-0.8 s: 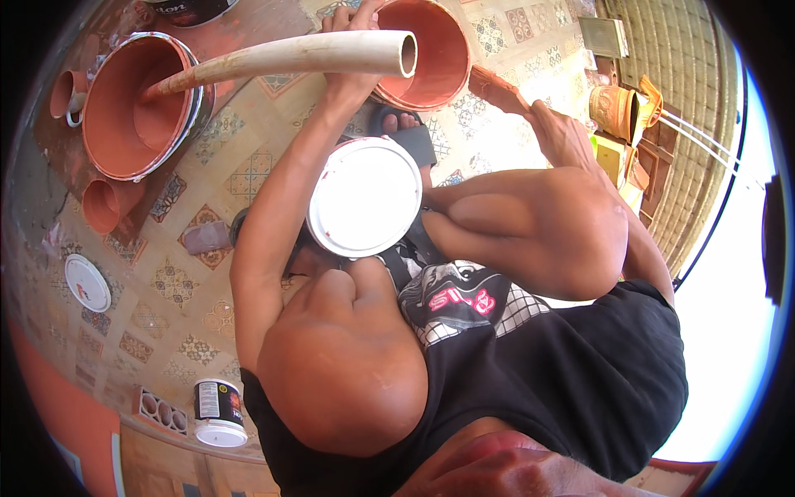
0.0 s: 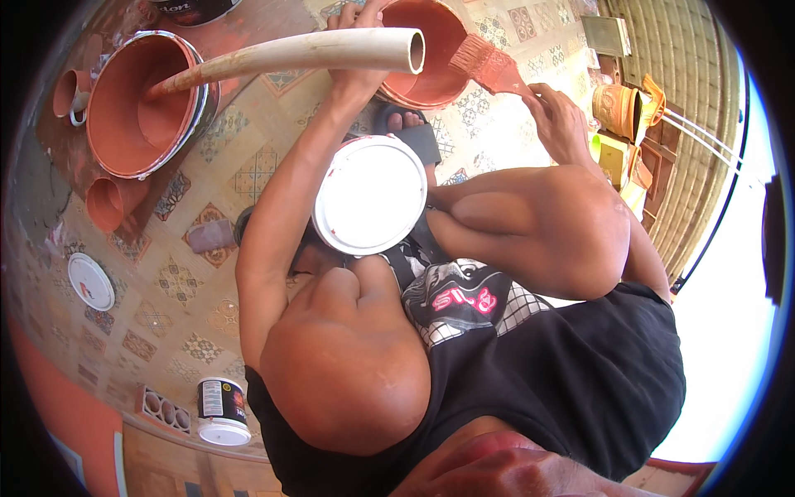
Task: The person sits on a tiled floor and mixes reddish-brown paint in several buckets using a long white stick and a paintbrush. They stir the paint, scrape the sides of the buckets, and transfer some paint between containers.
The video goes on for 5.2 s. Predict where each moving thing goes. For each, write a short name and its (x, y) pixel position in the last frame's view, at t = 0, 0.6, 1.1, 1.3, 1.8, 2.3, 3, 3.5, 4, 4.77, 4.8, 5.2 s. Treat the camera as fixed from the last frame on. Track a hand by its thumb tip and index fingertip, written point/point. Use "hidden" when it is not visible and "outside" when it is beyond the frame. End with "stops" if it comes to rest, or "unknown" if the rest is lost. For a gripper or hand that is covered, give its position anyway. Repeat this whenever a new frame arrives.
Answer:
paint-covered paintbrush: (494, 70) (504, 85) (503, 99) (506, 78) (476, 89) (510, 68) (494, 90) (499, 47) (502, 11) outside outside hidden
black paint bucket with reddish-brown coated interior: (422, 53) (426, 53) (423, 52) (421, 54) (422, 53) (422, 53) (422, 52) (420, 52) (413, 49) outside outside outside
left hand: (378, 16)/outside (377, 15)/(383, 2) (375, 17)/(387, 1) (375, 17)/(387, 1) (374, 18)/(385, 2) (377, 19)/(388, 2) (376, 18)/(386, 2) (374, 14)/(376, 1) (371, 27)/(361, 15) outside stops
right hand: (527, 97)/(533, 93) (538, 114)/(538, 109) (537, 120)/(537, 115) (533, 98)/(535, 109) (520, 103)/(498, 90) (543, 95)/(542, 87) (524, 154)/(495, 113) (694, 43)/(665, 27) (523, 52)/(505, 64) (432, 13)/(444, 25) (435, 11)/(445, 23) outside

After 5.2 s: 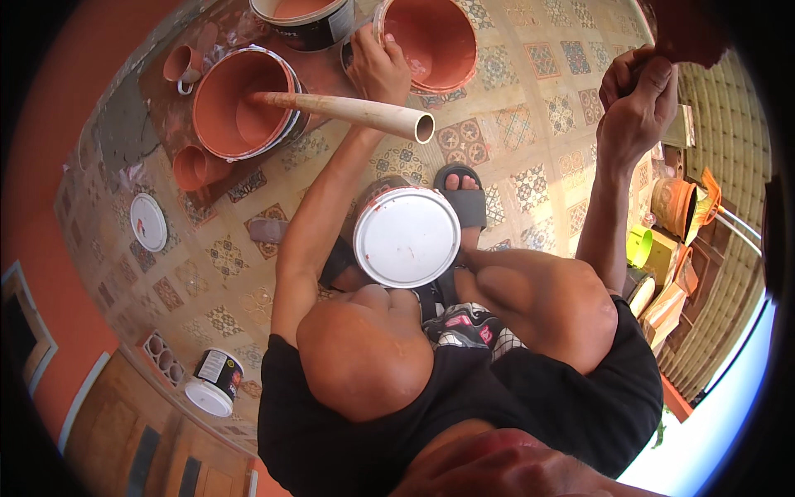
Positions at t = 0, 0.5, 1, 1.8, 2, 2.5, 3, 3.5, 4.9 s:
paint-covered paintbrush: (683, 34) (614, 2) (558, 16) (574, 30) (521, 30) (525, 21) (555, 29) hidden (677, 108)
black paint bucket with reddish-brown coated interior: (420, 45) (421, 45) (423, 41) (426, 40) (424, 39) (424, 37) (412, 43) (386, 51) (387, 51)
left hand: (391, 37)/(377, 29) (398, 34)/(383, 26) (403, 29)/(386, 20) (408, 27)/(390, 17) (406, 28)/(391, 23) (401, 28)/(386, 20) (376, 47)/(360, 39) (350, 66)/(329, 62) (276, 196)/(271, 179)
right hand: (645, 62)/(613, 61) (611, 45)/(589, 63) (569, 56)/(563, 69) (574, 64)/(560, 74) (540, 64)/(539, 71) (534, 61)/(531, 69) (557, 66)/(549, 80) unknown

